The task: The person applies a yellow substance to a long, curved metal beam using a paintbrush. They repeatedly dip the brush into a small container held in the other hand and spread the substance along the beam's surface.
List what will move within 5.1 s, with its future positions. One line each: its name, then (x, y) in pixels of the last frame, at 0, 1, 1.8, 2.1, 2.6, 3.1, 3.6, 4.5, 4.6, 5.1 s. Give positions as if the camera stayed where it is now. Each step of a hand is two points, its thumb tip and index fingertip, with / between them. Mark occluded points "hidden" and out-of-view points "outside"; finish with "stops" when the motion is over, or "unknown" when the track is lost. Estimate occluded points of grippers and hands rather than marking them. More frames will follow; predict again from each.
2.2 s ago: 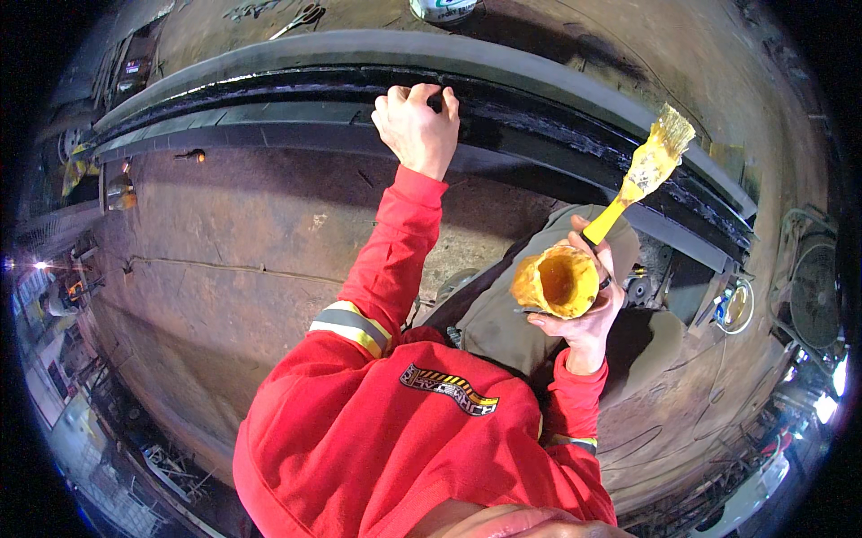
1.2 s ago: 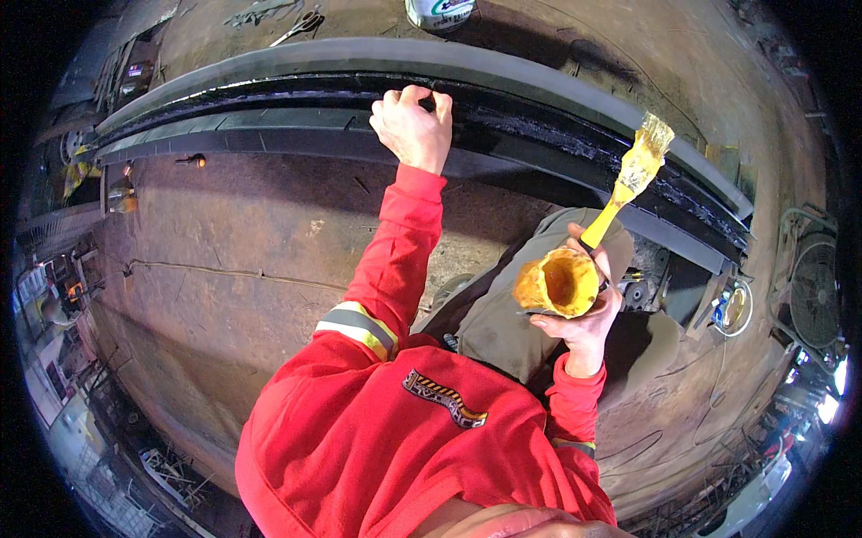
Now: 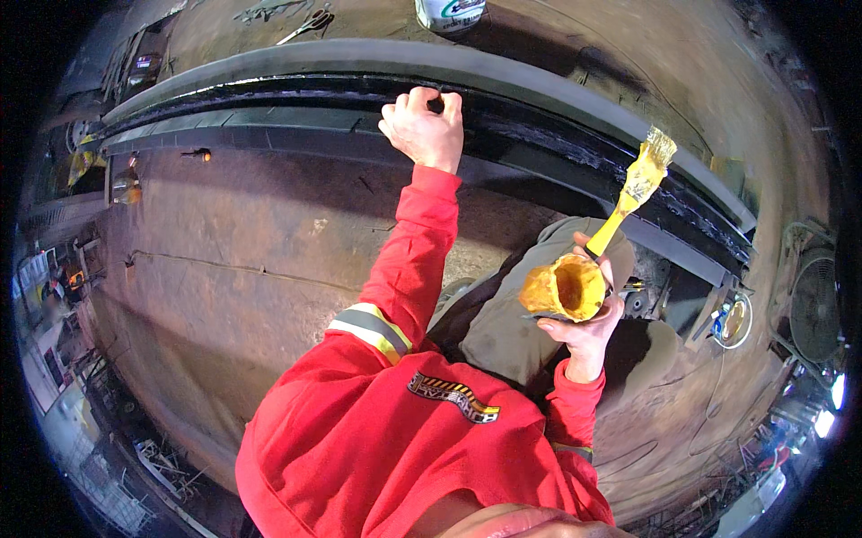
yellow paintbrush: (634, 190) (652, 187) (735, 440) (722, 423) (726, 378) (734, 330) (714, 284) (640, 228) (615, 232) (562, 256)
small dark cup with yellow-coated rim: (566, 289) (580, 282) (682, 429) (680, 419) (691, 389) (691, 364) (673, 338) (607, 307) (590, 316) (563, 336)
left hand: (444, 94)/(434, 98) (386, 170)/(397, 159) (666, 305)/(679, 300) (678, 299)/(699, 295) (688, 309)/(681, 306) (675, 293)/(669, 290) (495, 251)/(504, 234) (522, 251)/(532, 247) (561, 270)/(572, 260) (568, 289)/(576, 277)
right hand: (534, 321)/(568, 254) (548, 314)/(587, 243) (666, 428)/(695, 416) (668, 419)/(690, 406) (682, 394)/(698, 375) (676, 380)/(694, 351) (656, 363)/(676, 319) (586, 337)/(605, 293) (574, 343)/(591, 300) (557, 361)/(570, 310)

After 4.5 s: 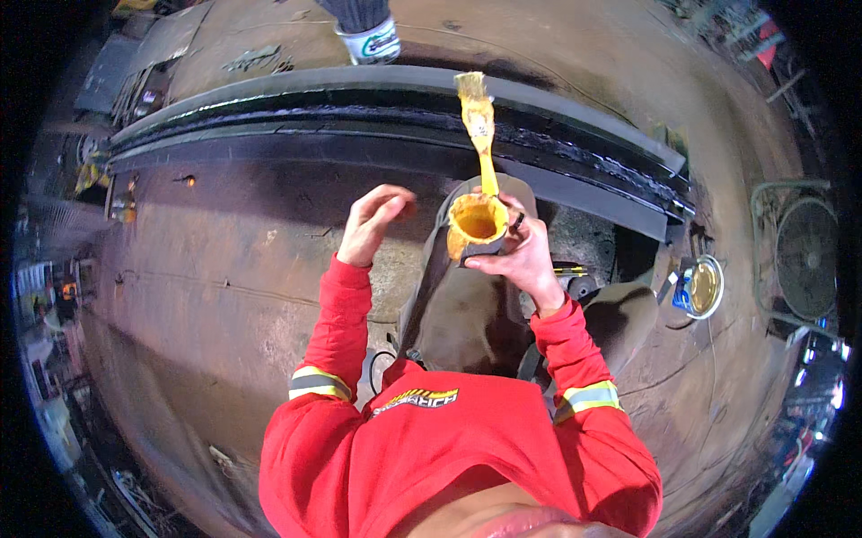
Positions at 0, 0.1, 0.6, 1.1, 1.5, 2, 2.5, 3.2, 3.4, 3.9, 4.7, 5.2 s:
yellow paintbrush: (480, 133) (450, 140) (376, 147) (492, 201) (545, 187) (586, 177) (600, 188) (585, 181) (597, 165) (558, 116) (600, 162) (538, 139)
small dark cup with yellow-coated rim: (477, 226) (458, 236) (430, 260) (520, 215) (568, 219) (609, 204) (611, 208) (613, 200) (609, 196) (655, 198) (681, 213) (689, 216)
left hand: (395, 198)/(409, 199) (414, 192)/(433, 189) (397, 182)/(406, 174) (422, 194)/(449, 169) (562, 219)/(565, 211) (560, 166)/(558, 156) (586, 184)/(586, 170) (554, 178)/(551, 177) (562, 166)/(560, 168) (524, 150)/(524, 143) (605, 187)/(595, 175) (538, 169)/(526, 158)
right hand: (463, 264)/(468, 210) (450, 272)/(451, 216) (433, 293)/(430, 228) (505, 244)/(532, 197) (547, 239)/(577, 198) (592, 225)/(622, 196) (594, 227)/(621, 199) (594, 220)/(621, 198) (596, 215)/(622, 198) (639, 207)/(659, 205) (667, 217)/(684, 218) (673, 220)/(690, 222)

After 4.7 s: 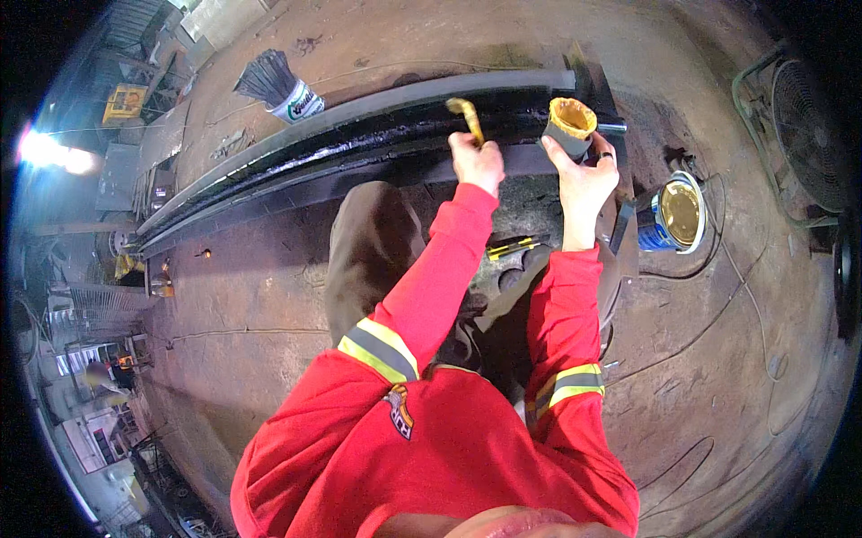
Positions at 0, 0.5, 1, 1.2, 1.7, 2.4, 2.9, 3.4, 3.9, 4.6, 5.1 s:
yellow paintbrush: (471, 122) (403, 133) (501, 126) (435, 125) (557, 118) (517, 112) (402, 137) (382, 137) (370, 139) (386, 147) (407, 132)
small dark cup with yellow-coated rim: (570, 126) (584, 125) (588, 128) (595, 131) (592, 131) (605, 129) (598, 131) (551, 128) (549, 129) (548, 133) (520, 148)
left hand: (489, 144)/(474, 137) (414, 158)/(402, 154) (491, 148)/(482, 142) (438, 152)/(429, 147) (541, 142)/(534, 135) (525, 135)/(514, 130) (422, 155)/(410, 152) (384, 147)/(381, 151) (361, 152)/(355, 154) (381, 156)/(372, 157) (372, 148)/(375, 133)
right hand: (547, 138)/(585, 130) (559, 138)/(596, 132) (563, 138)/(599, 133) (566, 138)/(602, 133) (567, 144)/(606, 135) (580, 142)/(617, 135) (571, 142)/(610, 133) (527, 149)/(565, 125) (526, 151)/(564, 128) (525, 153)/(559, 132) (506, 171)/(533, 131)

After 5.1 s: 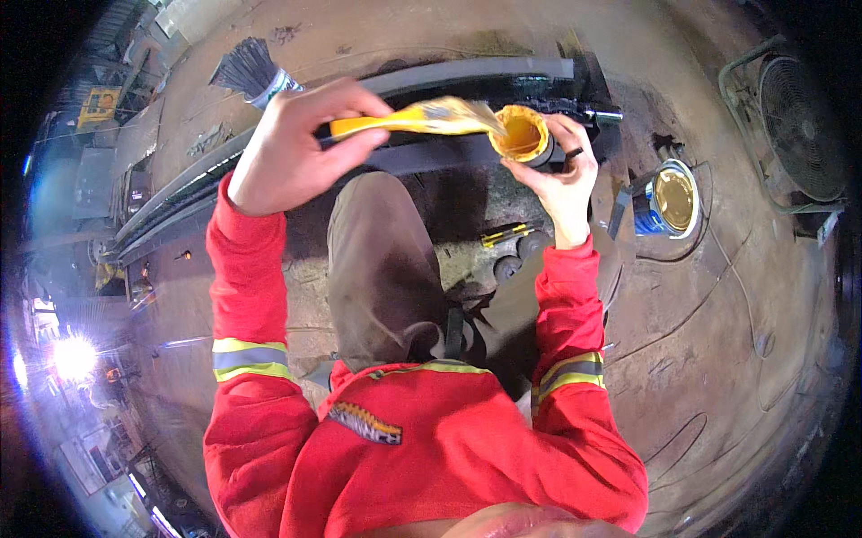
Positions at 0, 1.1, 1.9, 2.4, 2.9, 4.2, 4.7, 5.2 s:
yellow paintbrush: (415, 120) (461, 131) (463, 97) (415, 128) (534, 112) (349, 128) (357, 133) (398, 125)
small dark cup with yellow-coated rim: (524, 137) (510, 138) (569, 121) (603, 129) (613, 131) (600, 123) (594, 122) (587, 123)
left hand: (377, 137)/(379, 121) (422, 119)/(424, 128) (445, 124)/(439, 119) (427, 145)/(417, 144) (526, 133)/(516, 127) (357, 143)/(354, 150) (359, 148)/(359, 152) (391, 145)/(380, 142)
right hand: (510, 160)/(538, 120) (496, 161)/(524, 121) (550, 140)/(585, 126) (581, 138)/(616, 132) (591, 139)/(624, 136) (577, 137)/(613, 131) (574, 131)/(610, 125) (567, 135)/(601, 125)

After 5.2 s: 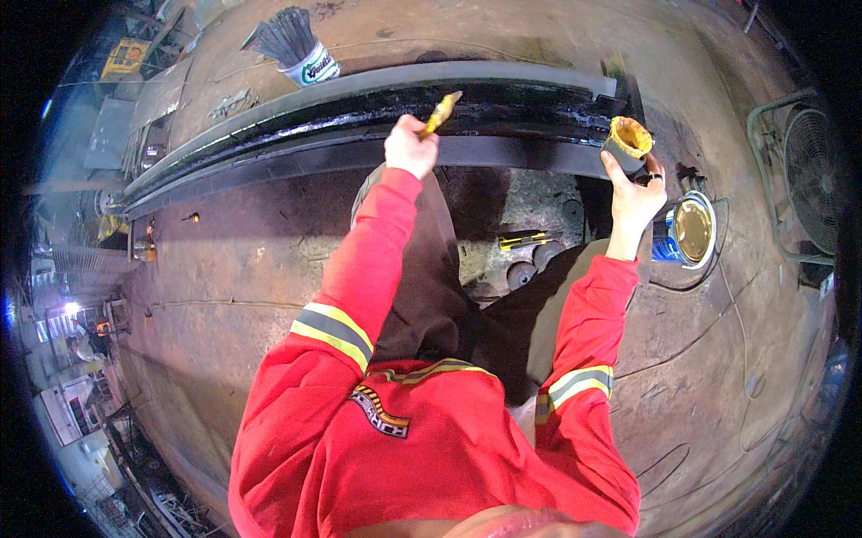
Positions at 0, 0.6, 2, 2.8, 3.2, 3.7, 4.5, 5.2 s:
yellow paintbrush: (439, 114) (485, 119) (571, 117) (563, 56) (539, 85) (580, 108) (584, 107) (590, 110)
small dark cup with yellow-coated rim: (626, 144) (644, 147) (602, 147) (599, 143) (611, 141) (643, 154) stops
left hand: (429, 133)/(418, 128) (473, 141)/(464, 136) (540, 94)/(538, 95) (514, 73)/(516, 65) (513, 106)/(507, 95) (564, 106)/(554, 117) (566, 118)/(559, 111) (575, 122)/(573, 110)
right hand: (606, 152)/(639, 149) (623, 153)/(656, 154) (578, 164)/(616, 138) (579, 159)/(616, 141) (596, 156)/(631, 147) (623, 161)/(652, 166) stops

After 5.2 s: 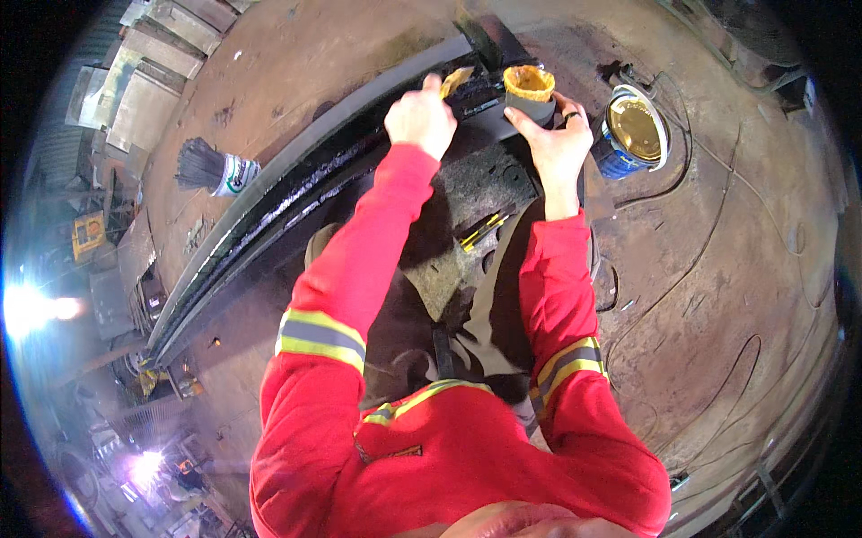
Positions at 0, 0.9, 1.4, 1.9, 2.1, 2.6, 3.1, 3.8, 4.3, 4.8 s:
yellow paintbrush: (451, 85) (444, 91) (436, 82) (460, 96) (455, 83) (419, 110) (291, 135) (108, 180) (132, 142) (219, 71)
small dark cup with yellow-coated rim: (529, 94) (528, 89) (528, 92) (532, 91) (527, 91) (521, 93) (464, 122) (176, 177) (198, 146) (296, 29)
left hand: (444, 105)/(435, 97) (438, 116)/(428, 107) (432, 110)/(421, 106) (453, 120)/(441, 112) (449, 111)/(435, 102) (427, 122)/(416, 126) (262, 187)/(258, 176) (107, 193)/(110, 178) (129, 154)/(127, 143) (187, 94)/(190, 95)
right hand: (512, 112)/(550, 95) (510, 109)/(549, 92) (510, 112)/(547, 92) (511, 110)/(549, 93) (510, 109)/(548, 93) (506, 112)/(543, 91) (453, 153)/(471, 103) (184, 211)/(172, 137) (205, 178)/(202, 102) (287, 61)/(310, 1)

